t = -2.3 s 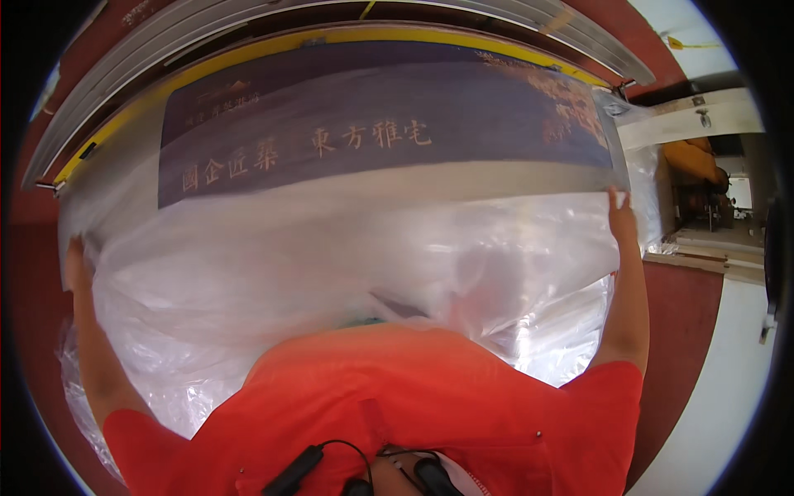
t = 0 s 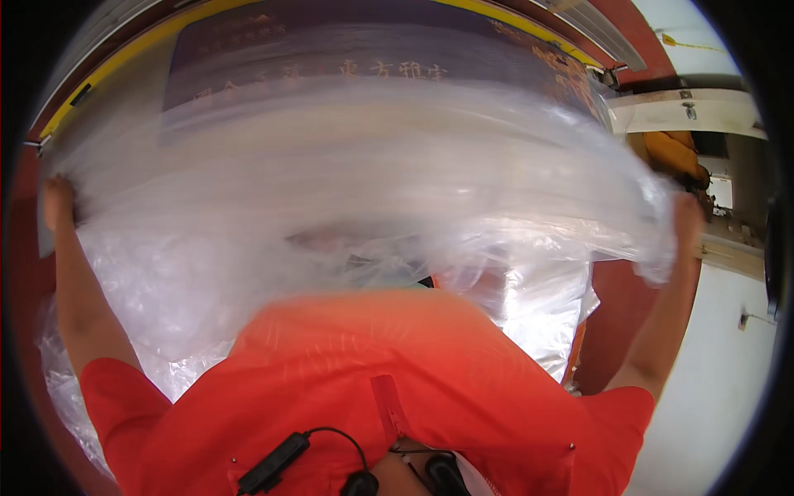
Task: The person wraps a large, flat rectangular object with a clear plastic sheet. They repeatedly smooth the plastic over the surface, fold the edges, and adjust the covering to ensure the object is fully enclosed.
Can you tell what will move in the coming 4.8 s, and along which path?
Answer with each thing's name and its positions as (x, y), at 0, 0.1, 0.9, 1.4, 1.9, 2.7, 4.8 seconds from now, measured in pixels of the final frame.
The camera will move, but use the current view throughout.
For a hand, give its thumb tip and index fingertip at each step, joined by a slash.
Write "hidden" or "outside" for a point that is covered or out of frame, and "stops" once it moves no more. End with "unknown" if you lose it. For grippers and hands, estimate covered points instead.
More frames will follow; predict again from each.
clear plastic sheet: (366, 192) (373, 144) (359, 168) (341, 177) (328, 172) (310, 166) (321, 133)
left hand: (60, 172)/(57, 180) (56, 185)/(53, 192) (53, 191)/(52, 202) stops
right hand: (677, 201)/(681, 200) (715, 184)/(723, 178) (672, 172)/(669, 163) (578, 131)/(587, 116) (479, 66)/(491, 42) (461, 41)/(468, 35) (407, 9)/(410, 19)

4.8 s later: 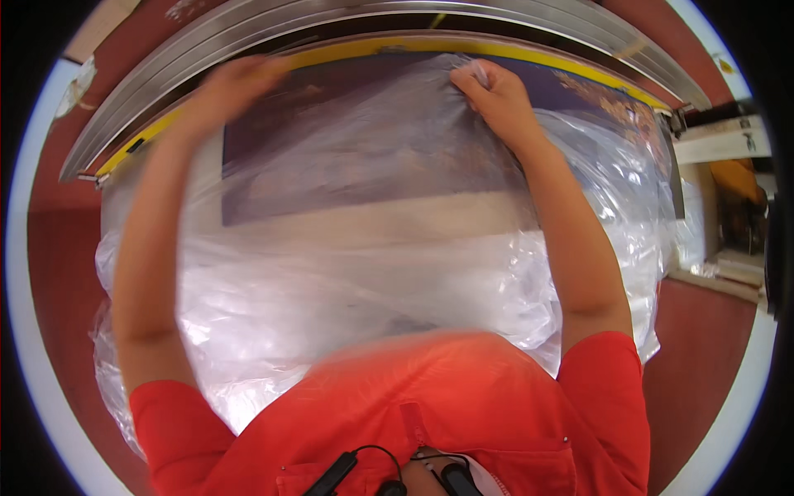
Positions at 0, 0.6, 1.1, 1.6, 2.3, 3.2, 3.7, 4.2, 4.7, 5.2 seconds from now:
clear plastic sheet: (372, 229) (327, 235) (329, 245) (319, 239) (323, 242) (344, 180) (337, 184) (334, 189) (325, 247) (328, 273)
left hand: (261, 78)/(261, 76) (128, 231)/(125, 240) (126, 237)/(125, 244) (126, 232)/(125, 239) (126, 242)/(125, 248) (131, 133)/(128, 146) (124, 147)/(128, 156) (113, 144)/(121, 139) (159, 309)/(169, 293) (165, 324)/(169, 313)
right hand: (452, 76)/(457, 85) (464, 149)/(477, 108) (398, 208)/(390, 146) (434, 166)/(460, 106) (473, 126)/(489, 91) (532, 27)/(539, 38) (561, 44)/(555, 49) (578, 65)/(582, 68) (581, 135)/(601, 118) (596, 139)/(604, 131)

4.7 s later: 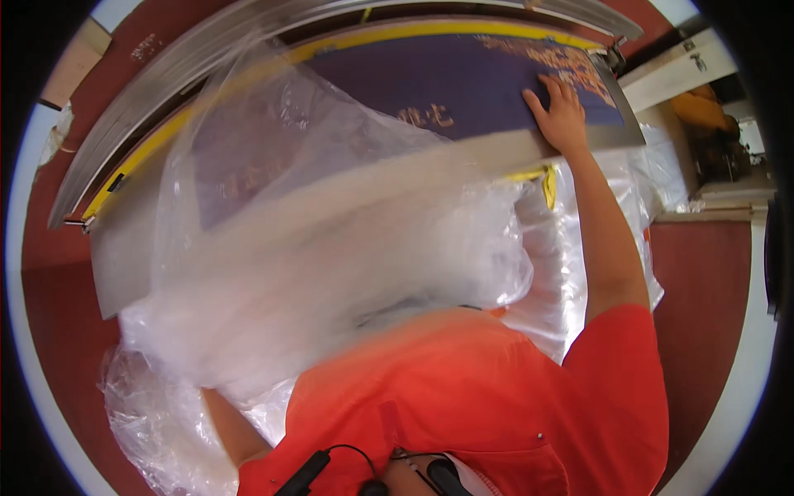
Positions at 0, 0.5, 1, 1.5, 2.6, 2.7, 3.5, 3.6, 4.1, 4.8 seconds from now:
clear plastic sheet: (316, 248) (324, 278) (196, 355) hidden hidden hidden hidden hidden hidden hidden
clear plastic sheet: hidden hidden hidden (592, 244) (517, 263) (510, 262) (389, 189) (339, 198) (347, 226) (439, 210)
left hand: (160, 321)/(170, 308) (167, 340)/(171, 330) (114, 352)/(107, 349) (343, 99)/(344, 77) (372, 327)/(356, 309) (352, 332)/(338, 317) (58, 271)/(64, 260) (59, 279)/(52, 271) (148, 237)/(129, 226) (242, 181)/(237, 138)
right hand: (534, 95)/(549, 78) (548, 96)/(554, 88) (573, 216)/(574, 216) (577, 224)/(582, 207) (659, 224)/(660, 220) (674, 216)/(674, 215) (559, 78)/(564, 62) (542, 79)/(543, 58) (590, 99)/(591, 79) (648, 202)/(648, 195)

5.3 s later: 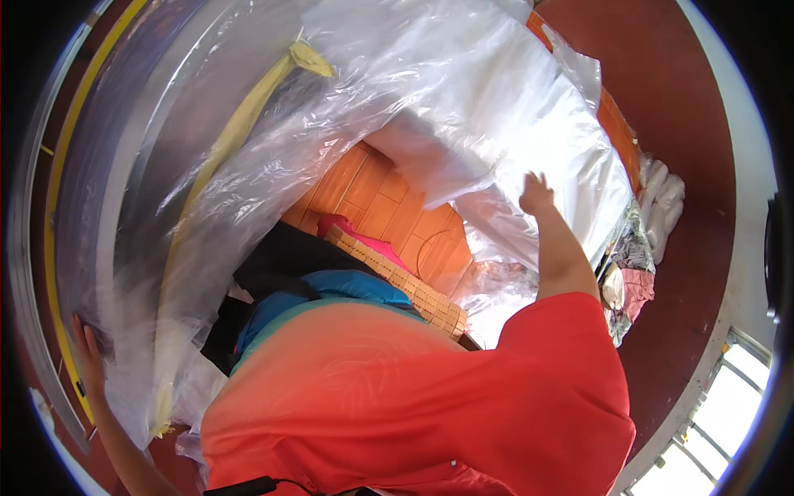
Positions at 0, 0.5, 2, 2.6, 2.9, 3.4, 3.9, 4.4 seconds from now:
clear plastic sheet: (285, 149) (285, 132) (160, 326) (178, 294) (188, 281) (180, 294) (180, 289) (191, 268)
left hand: (86, 331)/(75, 316) (75, 318)/(69, 315) (112, 480)/(112, 476) (99, 409)/(90, 413) (117, 399)/(107, 405) (113, 418)/(116, 425) (103, 414)/(111, 416) (113, 414)/(116, 416)
right hand: (528, 195)/(530, 174) (529, 169)/(529, 168) (70, 204)/(76, 185) (73, 204)/(77, 192) (77, 200)/(80, 190) (76, 208)/(78, 199) (77, 205)/(80, 194) (135, 178)/(136, 174)

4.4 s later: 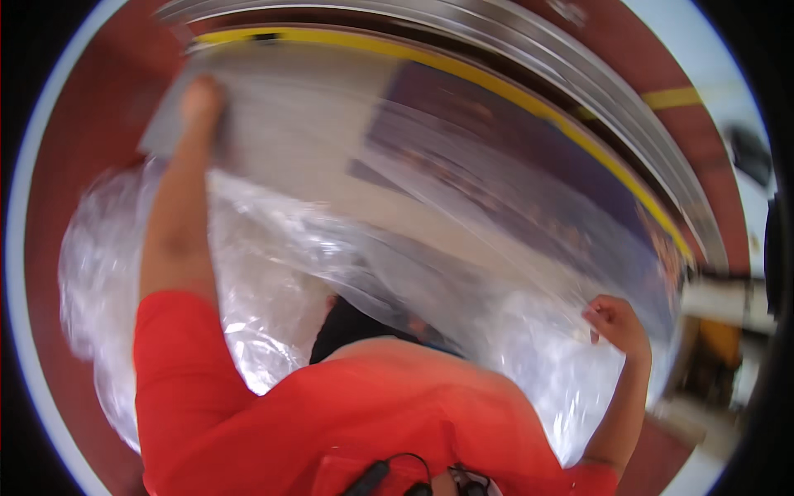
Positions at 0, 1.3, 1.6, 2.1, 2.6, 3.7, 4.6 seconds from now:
clear plastic sheet: (428, 242) (529, 292) (517, 274) (498, 280) (518, 280) (487, 216) (511, 259)
left hand: (213, 82)/(208, 83) (185, 81)/(178, 81) (181, 84)/(174, 82) (158, 92)/(160, 85) (139, 110)/(139, 97) (221, 36)/(228, 42) (369, 47)/(356, 47)
right hand: (591, 318)/(592, 316) (677, 364)/(675, 364) (643, 315)/(667, 295) (623, 284)/(637, 268) (669, 273)/(663, 272) (679, 232)/(669, 237) (635, 215)/(629, 215)

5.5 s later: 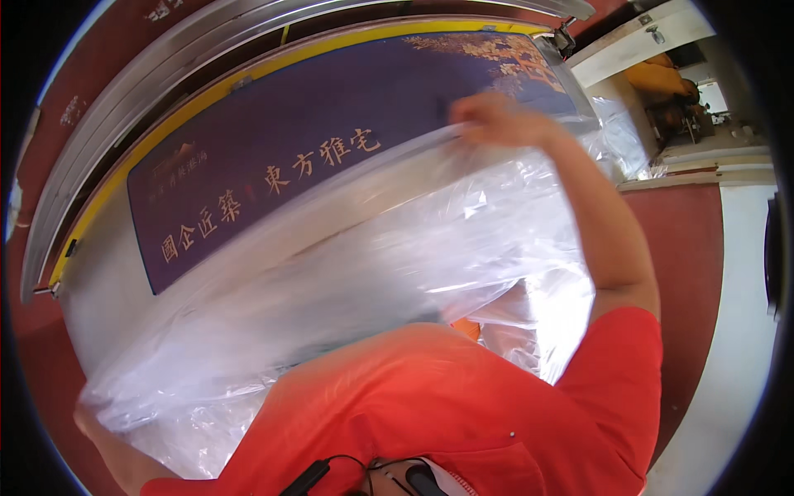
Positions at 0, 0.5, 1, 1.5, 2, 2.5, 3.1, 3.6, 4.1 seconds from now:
clear plastic sheet: (354, 273) (317, 222) (255, 281) (253, 280) (240, 301) (339, 224) (347, 235) (339, 233) (305, 191)
left hand: (81, 384)/(78, 385) (70, 299)/(69, 304) (76, 298)/(73, 301) (73, 289)/(73, 292) (72, 289)/(71, 293) (71, 297)/(70, 301) (74, 320)/(74, 318) (59, 349)/(63, 339) (57, 254)/(59, 262)
right hand: (467, 135)/(466, 128) (550, 86)/(563, 71) (508, 44)/(526, 27) (195, 379)/(180, 353) (558, 201)/(548, 186) (543, 127)/(556, 96) (466, 111)/(471, 79) (475, 69)/(483, 66) (485, 19)/(489, 28)

